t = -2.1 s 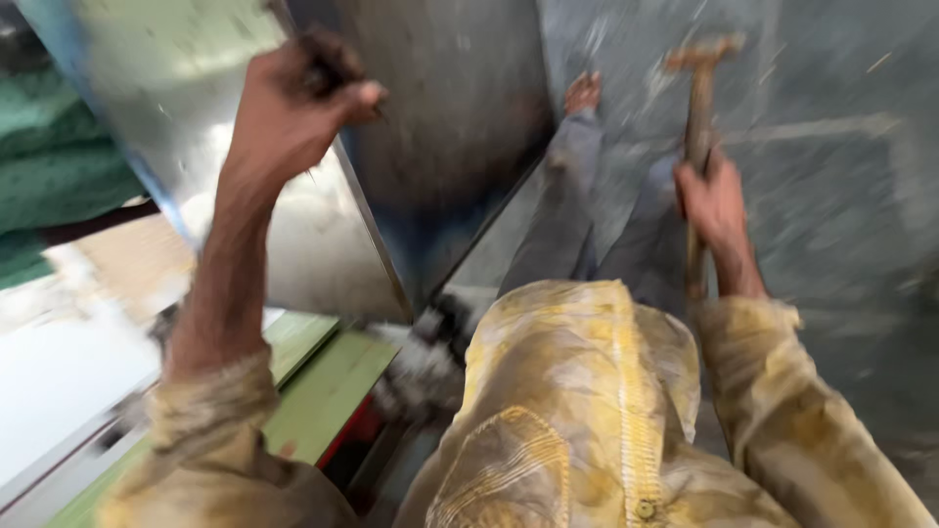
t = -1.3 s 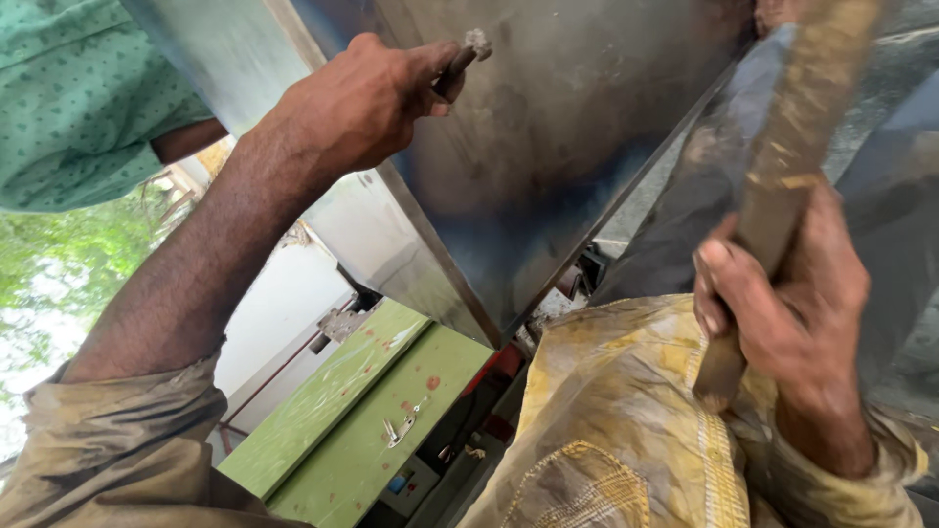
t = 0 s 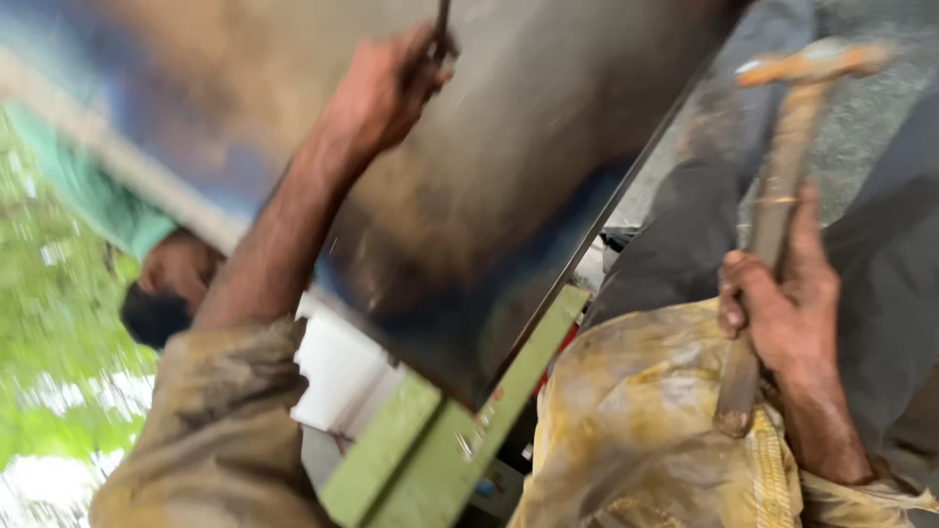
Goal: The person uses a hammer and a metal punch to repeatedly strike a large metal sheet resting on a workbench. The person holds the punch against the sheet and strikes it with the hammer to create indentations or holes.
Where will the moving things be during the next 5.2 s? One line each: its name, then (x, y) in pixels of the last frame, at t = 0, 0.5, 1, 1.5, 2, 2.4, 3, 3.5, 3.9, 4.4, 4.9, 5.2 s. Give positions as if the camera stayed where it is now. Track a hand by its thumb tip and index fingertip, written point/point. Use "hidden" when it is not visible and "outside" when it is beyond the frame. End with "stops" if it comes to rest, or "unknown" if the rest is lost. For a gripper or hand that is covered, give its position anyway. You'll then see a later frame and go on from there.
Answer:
wooden-handled ball-peen hammer: (779, 191) (800, 123) (770, 132) (796, 73) (839, 60) (727, 64) outside (931, 18) outside outside outside outside
metal punch: (440, 32) (493, 49) outside outside outside outside outside outside outside outside outside outside
left hand: (438, 69)/(442, 54) (479, 71)/(475, 66) outside outside outside outside outside outside outside outside outside outside
right hand: (738, 256)/(814, 172) (745, 188)/(838, 94) (692, 92)/outside (725, 139)/(806, 69) (758, 121)/(831, 56) (696, 128)/(712, 101) (831, 36)/outside outside outside outside outside outside

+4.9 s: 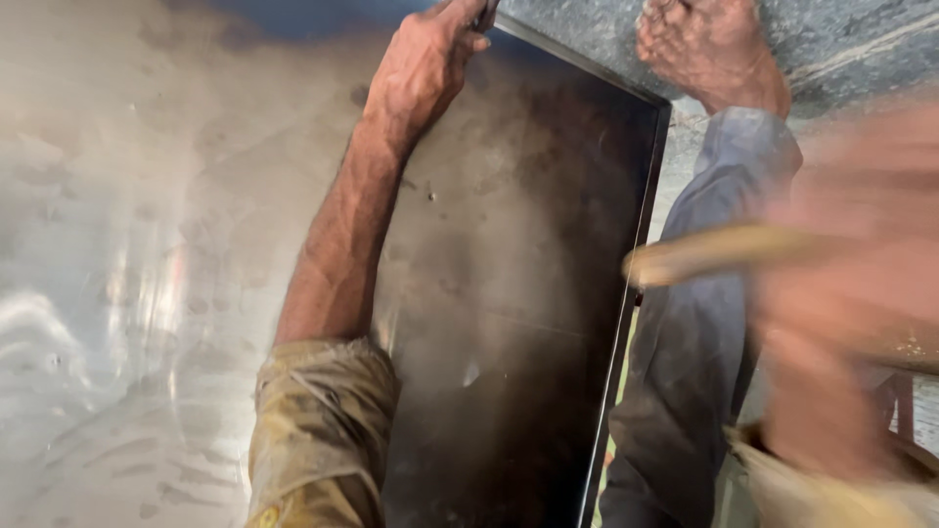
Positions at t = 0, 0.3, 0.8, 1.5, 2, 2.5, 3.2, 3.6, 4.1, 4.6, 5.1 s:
wooden-handled ball-peen hammer: (734, 246) outside (895, 90) (863, 104) (848, 111) (850, 106) (845, 110) (844, 105) (844, 102) (837, 99) (836, 97)
metal punch: (487, 12) outside (491, 74) (497, 78) (501, 85) stops
left hand: (480, 34)/(486, 9) (467, 2)/outside (495, 112)/(490, 86) (499, 109)/(466, 95) (499, 107)/(471, 97) stops
right hand: (689, 19)/outside (798, 162)/(913, 14) (834, 217)/(856, 116) (777, 275)/(766, 214) (750, 269)/(740, 224) (751, 270)/(740, 225) (749, 270)/(734, 228) (748, 270)/(733, 229) (753, 268)/(736, 224) (750, 265)/(731, 223) (746, 264)/(730, 223)

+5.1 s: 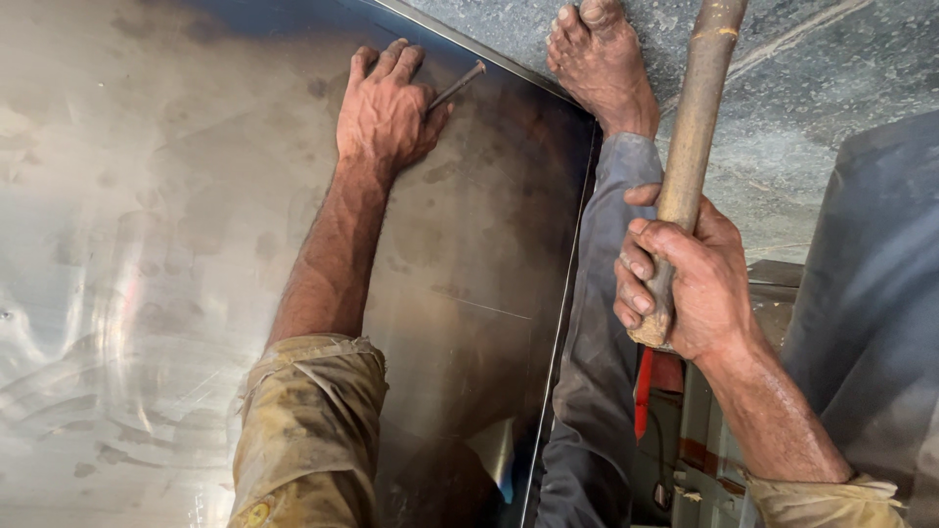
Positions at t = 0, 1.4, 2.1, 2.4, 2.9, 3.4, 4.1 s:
wooden-handled ball-peen hammer: (701, 88) (700, 95) (700, 95) (702, 94) (701, 94) (698, 90) (702, 55)

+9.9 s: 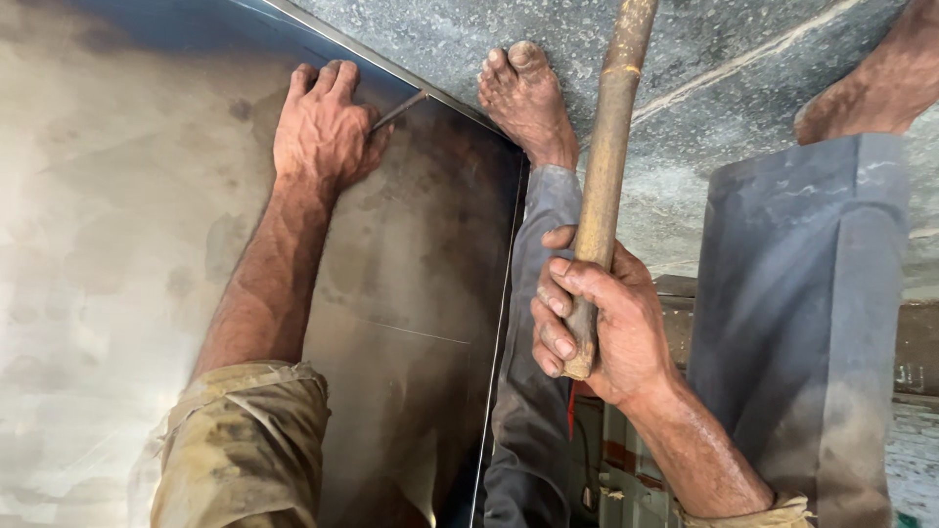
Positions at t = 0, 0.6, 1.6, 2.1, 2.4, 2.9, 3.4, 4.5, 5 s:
wooden-handled ball-peen hammer: (612, 114) (611, 117) (612, 139) stops

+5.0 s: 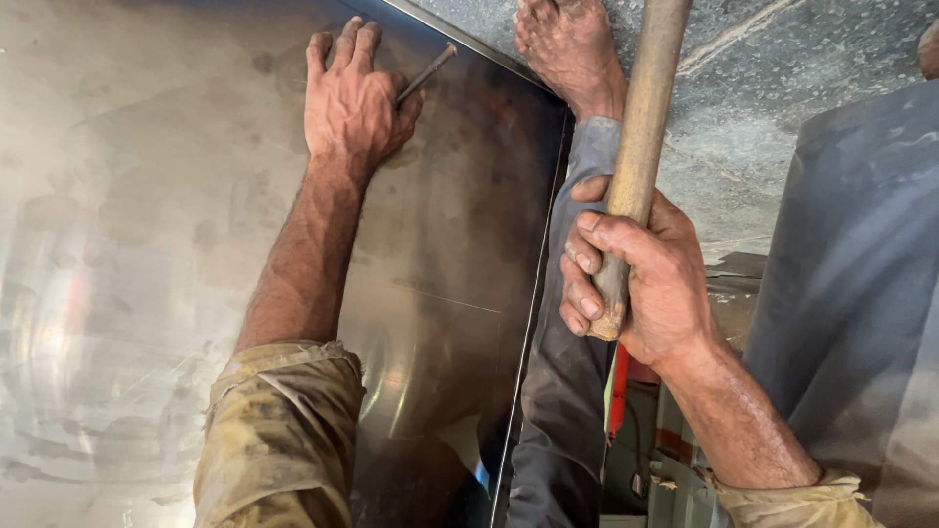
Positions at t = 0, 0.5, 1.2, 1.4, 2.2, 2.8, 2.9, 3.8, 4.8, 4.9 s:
wooden-handled ball-peen hammer: (654, 70) (653, 71) (653, 74) (654, 72) (652, 70) (639, 63) (660, 44) hidden outside outside
metal punch: (423, 76) (424, 77) (424, 76) (424, 77) (424, 74) (409, 60) (401, 39) outside outside outside
left hand: (421, 98)/(401, 91) (422, 97)/(402, 91) (423, 97)/(403, 91) (423, 96)/(402, 92) (423, 95)/(403, 90) (416, 78)/(392, 71) (397, 54)/(376, 55) outside outside outside

